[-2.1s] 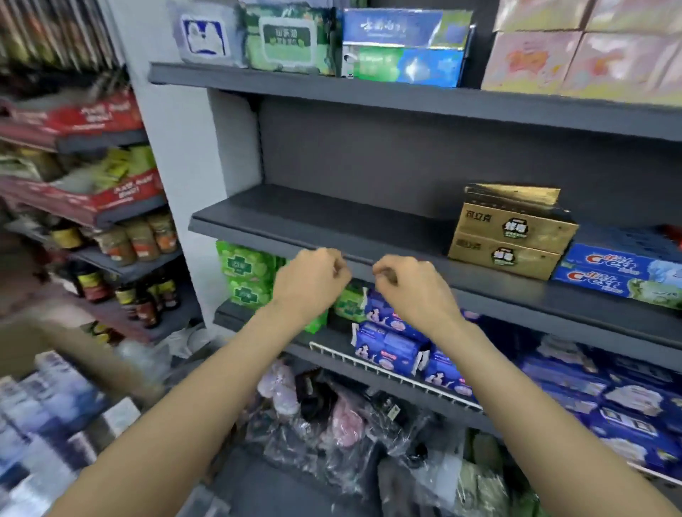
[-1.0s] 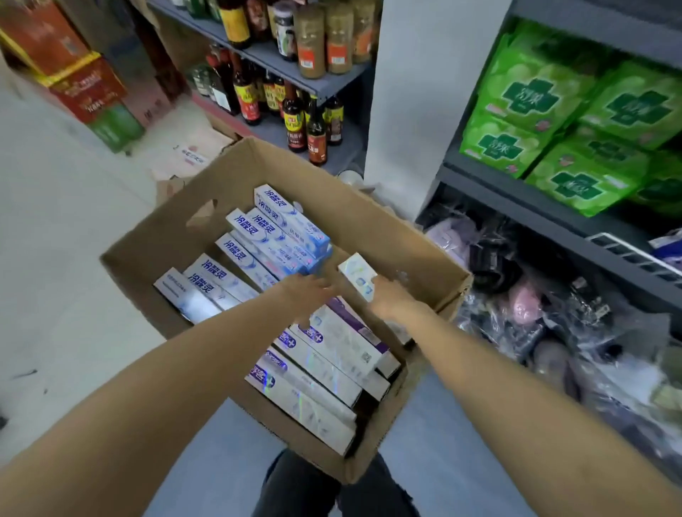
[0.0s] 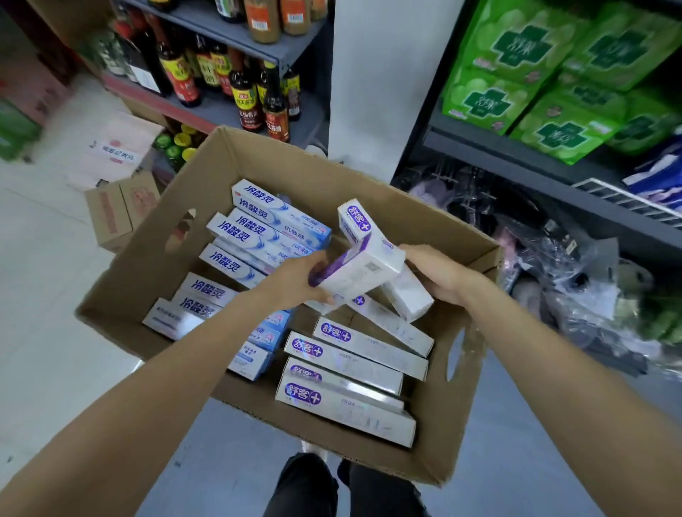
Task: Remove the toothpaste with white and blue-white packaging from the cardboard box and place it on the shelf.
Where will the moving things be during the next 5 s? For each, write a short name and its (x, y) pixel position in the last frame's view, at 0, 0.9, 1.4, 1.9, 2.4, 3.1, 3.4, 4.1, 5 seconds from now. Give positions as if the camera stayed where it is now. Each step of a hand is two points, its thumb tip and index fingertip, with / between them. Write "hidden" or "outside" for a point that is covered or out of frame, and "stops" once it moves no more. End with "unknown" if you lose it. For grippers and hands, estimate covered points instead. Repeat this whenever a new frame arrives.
white toothpaste box with purple logo: (389, 267) outside outside outside outside outside outside stops
white toothpaste box with purple logo: (352, 274) (679, 120) outside outside outside outside outside outside outside
left hand: (340, 303)/(328, 276) (660, 139)/(658, 132) outside outside outside outside outside outside outside
right hand: (386, 253)/(381, 267) outside/(676, 129) outside outside outside outside outside outside outside

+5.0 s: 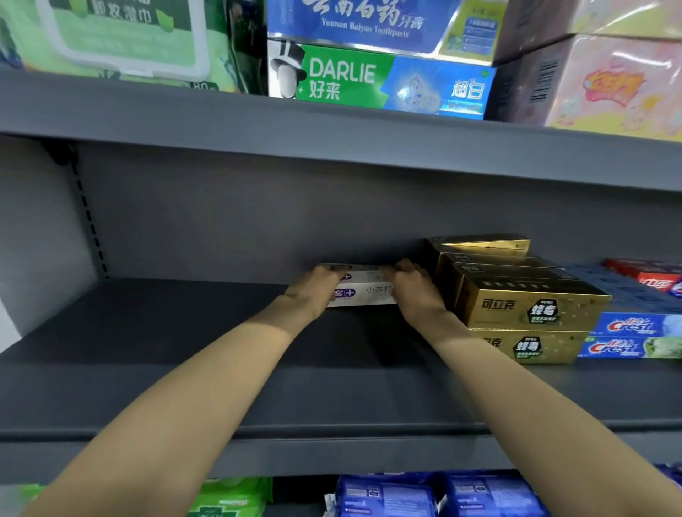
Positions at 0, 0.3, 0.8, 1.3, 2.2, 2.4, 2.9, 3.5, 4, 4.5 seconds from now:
white toothpaste box with purple logo: hidden hidden hidden hidden hidden outside hidden hidden hidden (401, 460)
left hand: (338, 286)/(347, 274) (330, 290)/(342, 264) (321, 284)/(322, 274) outside unknown
right hand: (400, 285)/(386, 265) (399, 302)/(386, 263) (361, 296)/(354, 281) outside unknown

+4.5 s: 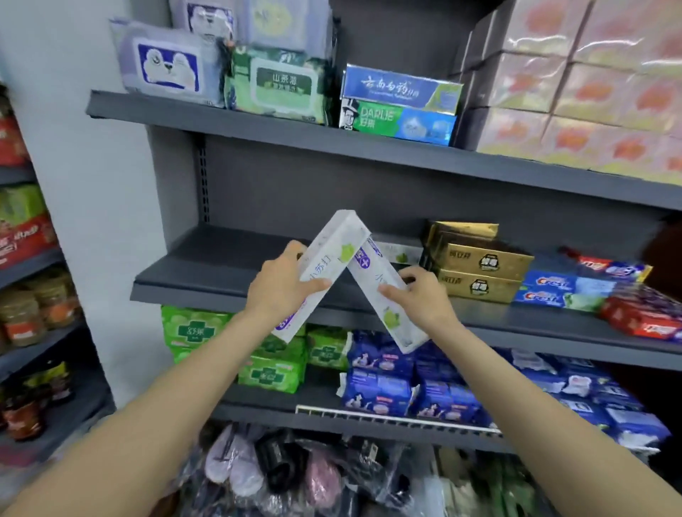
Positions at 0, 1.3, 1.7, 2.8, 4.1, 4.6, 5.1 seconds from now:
white toothpaste box with purple logo: (386, 293) (378, 255) (383, 244) stops
white toothpaste box with purple logo: (320, 272) (347, 229) (364, 241) (378, 261) hidden hidden hidden
left hand: (331, 278)/(308, 259) (349, 237)/(347, 216) (365, 248)/(368, 228) (362, 258)/(365, 237) outside outside outside
right hand: (377, 284)/(390, 283) (393, 241)/(391, 230) (403, 238)/(401, 215) (394, 258)/(395, 253) outside outside outside

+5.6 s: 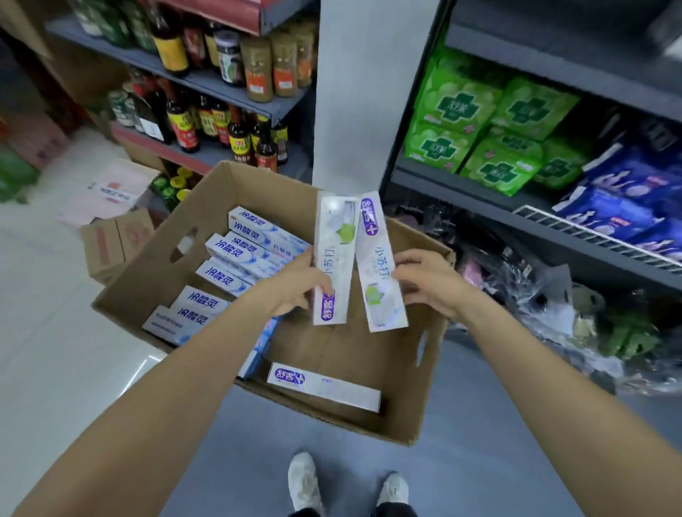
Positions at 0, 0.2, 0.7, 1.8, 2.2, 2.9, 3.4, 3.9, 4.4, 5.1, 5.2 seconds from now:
white toothpaste box with purple logo: (378, 261) (441, 208) outside outside outside stops
white toothpaste box with purple logo: (335, 259) (388, 214) (666, 74) outside outside outside outside outside stops
left hand: (332, 294)/(339, 258) (416, 231)/(420, 214) outside outside outside outside outside outside (403, 248)/(396, 258) (286, 388)/(301, 358) (290, 376)/(299, 366)
right hand: (390, 277)/(385, 268) (450, 227)/(446, 216) outside outside outside outside outside outside (458, 244)/(446, 250) (339, 404)/(328, 362) (340, 396)/(334, 368)

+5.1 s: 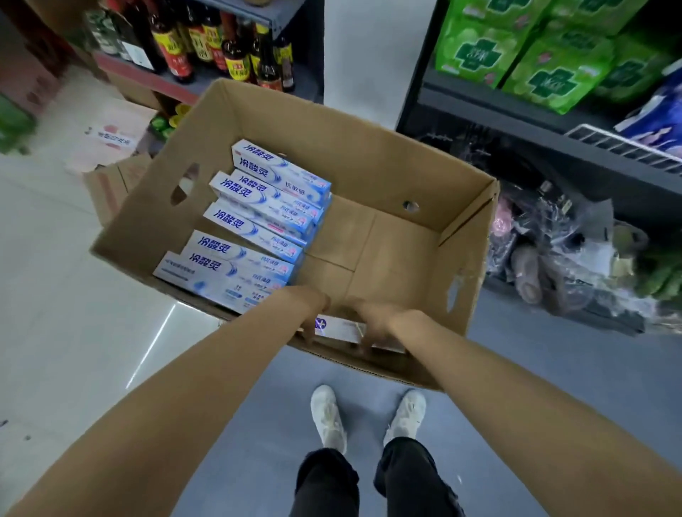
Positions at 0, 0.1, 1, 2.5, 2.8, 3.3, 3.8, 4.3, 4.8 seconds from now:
white toothpaste box with purple logo: (350, 332) (350, 328) (330, 255) outside outside outside outside stops
blue-white toothpaste box: (205, 285) (205, 285) (212, 289) outside outside outside outside outside outside
left hand: (307, 336)/(321, 306) (310, 324)/(319, 314) (260, 320)/(264, 291) outside outside outside outside outside outside
right hand: (363, 351)/(349, 309) (363, 343)/(356, 315) (341, 246)/(352, 254) outside outside outside outside outside outside

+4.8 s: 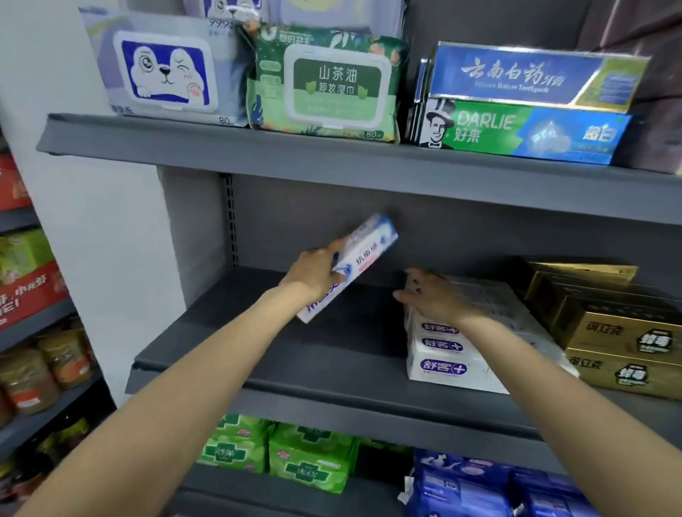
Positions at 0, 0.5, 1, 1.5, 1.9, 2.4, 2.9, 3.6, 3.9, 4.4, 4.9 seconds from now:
blue-white toothpaste box: (347, 267) (354, 277) stops
blue-white toothpaste box: outside outside outside outside outside outside outside outside outside outside (477, 386)
blue-white toothpaste box: outside outside outside outside outside outside outside outside outside outside (318, 361)
left hand: (343, 273)/(345, 231) (368, 277)/(361, 250) (354, 281)/(372, 263) (336, 303)/(338, 300) outside outside outside outside outside outside (306, 363)/(307, 329)
right hand: (393, 291)/(402, 279) (402, 302)/(415, 280) (402, 303)/(412, 282) (378, 314)/(369, 313) outside outside outside outside outside outside (486, 407)/(497, 402)

